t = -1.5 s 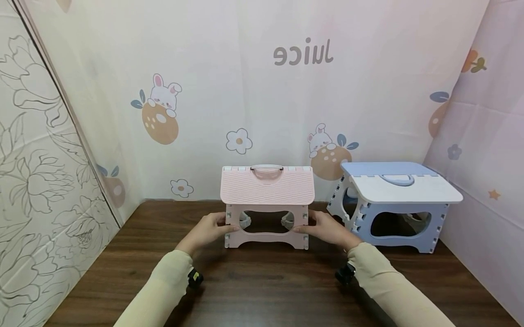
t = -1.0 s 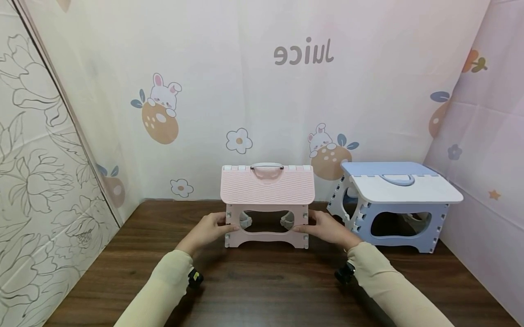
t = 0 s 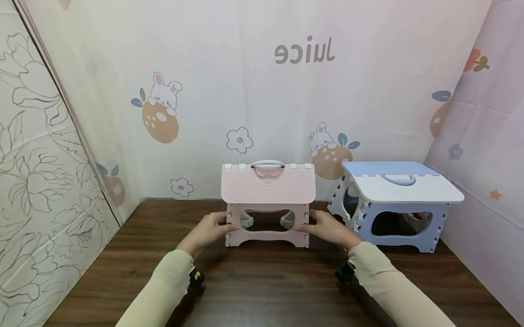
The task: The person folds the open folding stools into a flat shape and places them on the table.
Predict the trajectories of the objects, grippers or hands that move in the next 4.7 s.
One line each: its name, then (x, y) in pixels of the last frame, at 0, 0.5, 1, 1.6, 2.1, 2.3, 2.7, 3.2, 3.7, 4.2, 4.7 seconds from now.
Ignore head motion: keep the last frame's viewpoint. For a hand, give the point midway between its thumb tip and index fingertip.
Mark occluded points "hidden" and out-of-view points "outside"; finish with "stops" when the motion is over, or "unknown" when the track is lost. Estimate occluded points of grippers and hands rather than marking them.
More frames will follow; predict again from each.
left hand: (247, 225) (247, 225) (248, 225) (248, 226) (248, 225) (248, 225) (248, 225) (248, 224) (243, 220) (238, 209) (236, 206)
right hand: (304, 220) (304, 220) (304, 221) (304, 220) (303, 219) (304, 219) (303, 219) (304, 220) (311, 212) (313, 205) (314, 201)

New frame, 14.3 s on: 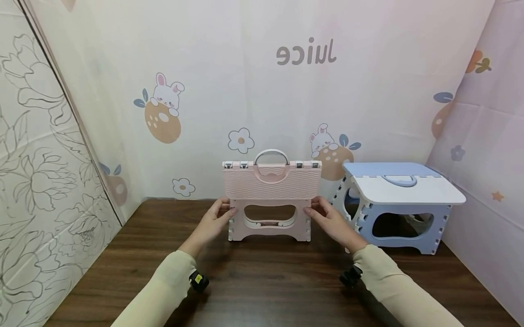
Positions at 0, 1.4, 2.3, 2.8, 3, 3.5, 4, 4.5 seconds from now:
left hand: (243, 206) (243, 207) (243, 210) (243, 213) (243, 213) (243, 215) stops
right hand: (314, 207) (315, 208) (315, 212) (315, 215) (316, 215) (315, 218) stops

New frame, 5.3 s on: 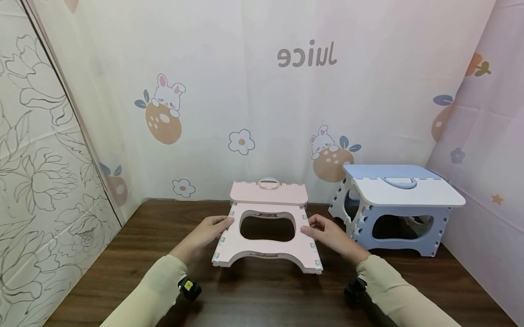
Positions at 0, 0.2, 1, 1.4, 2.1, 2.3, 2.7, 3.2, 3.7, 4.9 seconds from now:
pink folding stool: (268, 209) (268, 208) (265, 211) (260, 212) (246, 213) (240, 213) (231, 215) (222, 215) (211, 217) (195, 221)
left hand: (241, 221) (242, 223) (235, 228) (231, 229) (216, 230) (211, 230) (201, 231) (191, 232) (179, 234) (161, 236)
right hand: (312, 229) (311, 230) (309, 232) (304, 235) (289, 234) (284, 234) (273, 236) (264, 237) (252, 238) (233, 242)

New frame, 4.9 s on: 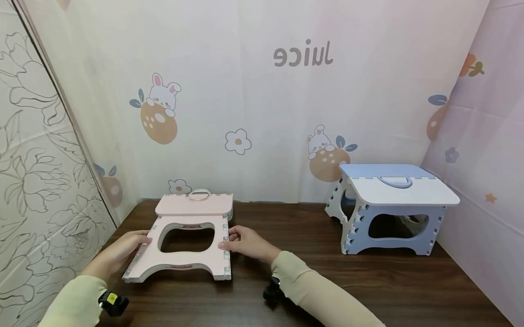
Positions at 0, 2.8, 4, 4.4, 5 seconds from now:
pink folding stool: (191, 222) (166, 229) stops
right hand: (230, 242) (201, 248) (201, 249) (203, 247) (204, 244)

